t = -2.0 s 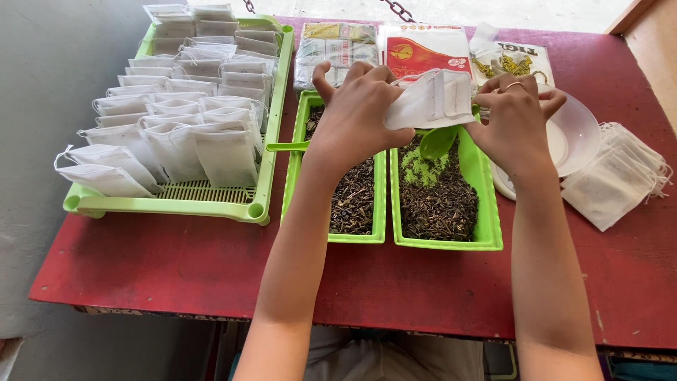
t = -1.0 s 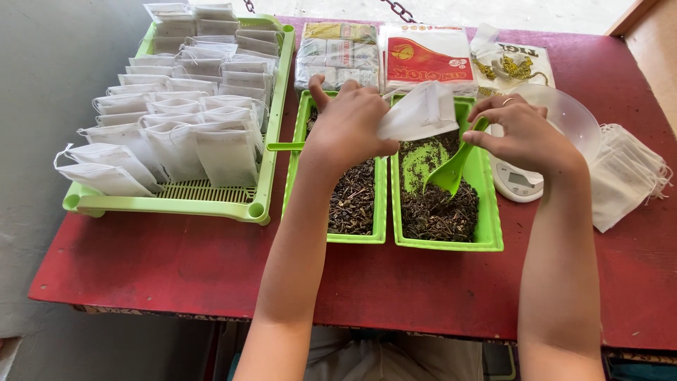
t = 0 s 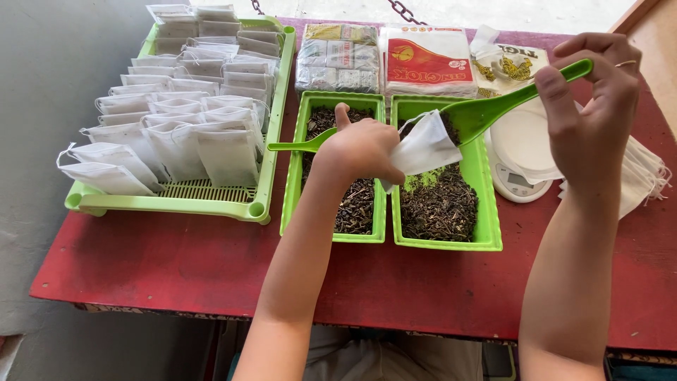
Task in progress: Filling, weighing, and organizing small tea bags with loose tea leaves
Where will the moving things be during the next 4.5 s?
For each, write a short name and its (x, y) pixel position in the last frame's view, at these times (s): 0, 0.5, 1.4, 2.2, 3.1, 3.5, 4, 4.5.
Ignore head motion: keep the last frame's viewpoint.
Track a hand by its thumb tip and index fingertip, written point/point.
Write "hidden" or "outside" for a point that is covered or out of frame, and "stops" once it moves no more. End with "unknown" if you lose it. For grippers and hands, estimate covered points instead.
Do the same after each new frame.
green plastic spoon: (492, 109) (484, 100) (436, 173) (493, 116) (479, 126) (437, 169) (437, 182) (437, 182)
white drawstring tea bag: (425, 146) (431, 135) (401, 127) (400, 135) (398, 129) (399, 129) (422, 120) (430, 104)
left hand: (398, 182)/(380, 175) (423, 182)/(385, 156) (390, 160)/(366, 151) (382, 168)/(361, 161) (385, 162)/(361, 155) (382, 159)/(366, 145) (421, 144)/(382, 147) (435, 147)/(394, 148)
right hand: (542, 68)/(545, 80) (521, 100)/(520, 90) (437, 146)/(443, 141) (546, 73)/(545, 80) (510, 88)/(538, 81) (457, 135)/(464, 142) (438, 150)/(447, 135) (434, 130)/(428, 113)

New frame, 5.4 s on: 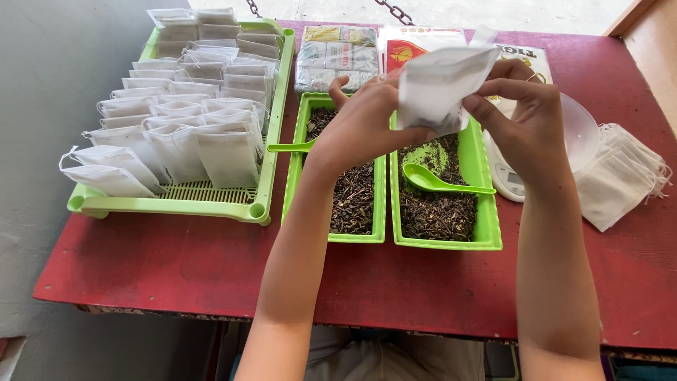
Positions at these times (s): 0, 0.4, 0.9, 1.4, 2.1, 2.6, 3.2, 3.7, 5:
white drawstring tea bag: (440, 91) (451, 99) (453, 104) (456, 106) (464, 89) (466, 83) (460, 86) (457, 94) (425, 103)
left hand: (436, 136)/(420, 129) (440, 148)/(427, 132) (435, 146)/(428, 134) (449, 143)/(436, 126) (438, 94)/(423, 120) (445, 136)/(425, 134) (446, 119)/(429, 120) (434, 104)/(425, 117) (403, 91)/(397, 92)
right hand: (464, 100)/(469, 92) (433, 114)/(434, 106) (427, 124)/(434, 100) (434, 119)/(447, 129) (451, 103)/(445, 79) (465, 96)/(458, 82) (452, 103)/(451, 100) (438, 107)/(438, 90) (455, 95)/(462, 93)

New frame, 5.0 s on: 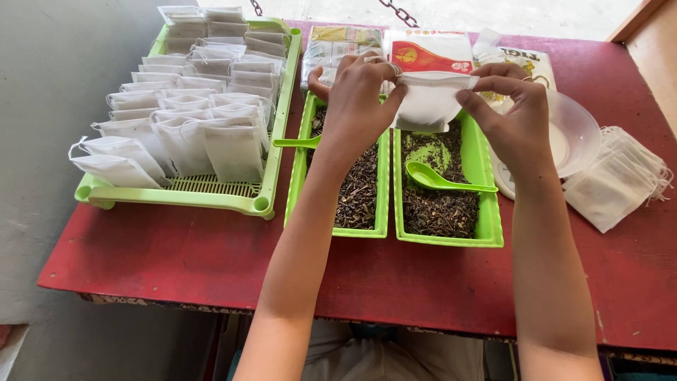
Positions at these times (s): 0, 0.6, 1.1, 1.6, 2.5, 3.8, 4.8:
white drawstring tea bag: (428, 102) (439, 100) (507, 90) (560, 113) (550, 110) (541, 118) (536, 78)
left hand: (407, 90)/(402, 90) (412, 86)/(410, 87) (486, 70)/(485, 72) (541, 91)/(538, 94) (507, 92)/(508, 76) (538, 93)/(530, 91) (516, 49)/(513, 52)
right hand: (458, 94)/(466, 93) (468, 89)/(475, 90) (537, 84)/(546, 82) (597, 112)/(604, 109) (606, 130)/(606, 120) (575, 118)/(574, 114) (593, 69)/(591, 69)

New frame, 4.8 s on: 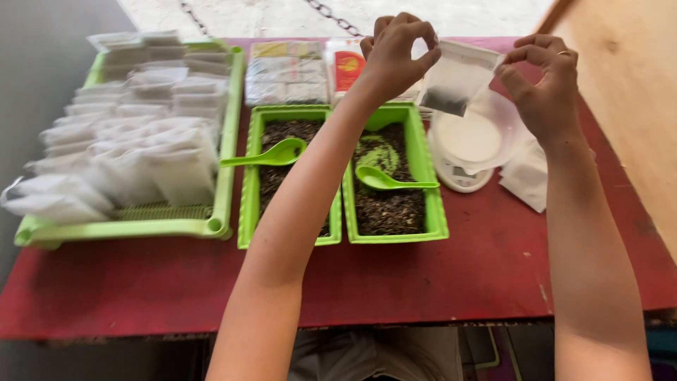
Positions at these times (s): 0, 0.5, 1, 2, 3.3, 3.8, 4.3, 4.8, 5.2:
white drawstring tea bag: (457, 78) (237, 98) (116, 171) (127, 189) stops
white drawstring tea bag: hidden hidden hidden hidden (536, 169) (542, 166) (487, 113) (358, 110) (355, 109)
left hand: (436, 53)/(434, 56) (196, 74)/(189, 70) (67, 159)/(65, 161) (216, 108)/(217, 104) (514, 175)/(514, 170) (514, 178)/(523, 165) (472, 93)/(472, 76) (363, 77)/(363, 74) (344, 92)/(340, 92)
right hand: (502, 67)/(501, 66) (281, 76)/(282, 73) (141, 154)/(143, 152) (249, 119)/(242, 106) (552, 170)/(555, 160) (560, 154)/(567, 152) (501, 92)/(508, 89) (371, 82)/(369, 79) (371, 88)/(368, 85)

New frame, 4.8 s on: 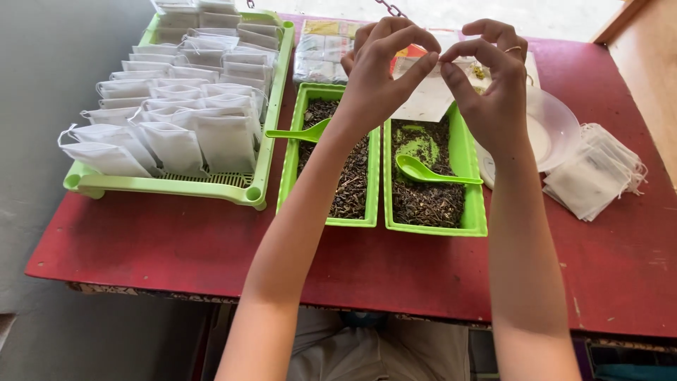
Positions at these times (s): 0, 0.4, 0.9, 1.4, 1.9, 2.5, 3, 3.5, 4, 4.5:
white drawstring tea bag: (425, 93) (421, 92) (416, 94) (423, 88) (436, 96) (421, 100) (425, 94) (422, 100) (422, 108) (422, 113)
left hand: (439, 58)/(438, 56) (412, 73)/(408, 73) (395, 72)/(391, 67) (397, 60)/(396, 63) (429, 79)/(405, 68) (409, 71)/(405, 75) (407, 75)/(401, 75) (414, 81)/(408, 82) (413, 83)/(410, 85) (421, 91)/(413, 94)
right hand: (445, 65)/(443, 61) (443, 71)/(440, 68) (450, 80)/(454, 76) (450, 79)/(455, 68) (433, 85)/(454, 87) (451, 78)/(441, 65) (442, 81)/(454, 76) (441, 88)/(458, 83) (444, 88)/(458, 88) (441, 95)/(465, 93)

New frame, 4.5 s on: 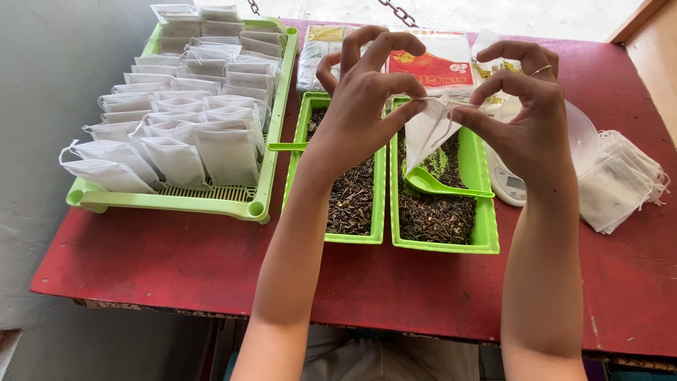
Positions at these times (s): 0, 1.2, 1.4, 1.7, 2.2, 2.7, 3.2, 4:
green plastic spoon: (435, 185) (435, 185) (435, 185) (433, 186) (428, 172) (435, 169) (431, 195) (467, 196)
white drawstring tea bag: (427, 129) (406, 88) (403, 88) (404, 90) (408, 94) (404, 93) (404, 95) (401, 98)
left hand: (427, 107)/(418, 110) (389, 121)/(380, 77) (384, 122)/(377, 73) (384, 123)/(377, 81) (388, 128)/(383, 86) (389, 124)/(381, 86) (388, 127)/(379, 90) (390, 134)/(378, 93)
right hand: (448, 110)/(473, 109) (457, 173)/(455, 149) (460, 194)/(466, 183) (470, 200)/(472, 195) (439, 145)/(450, 137) (461, 157)/(460, 151) (435, 195)/(434, 190) (473, 178)/(468, 178)

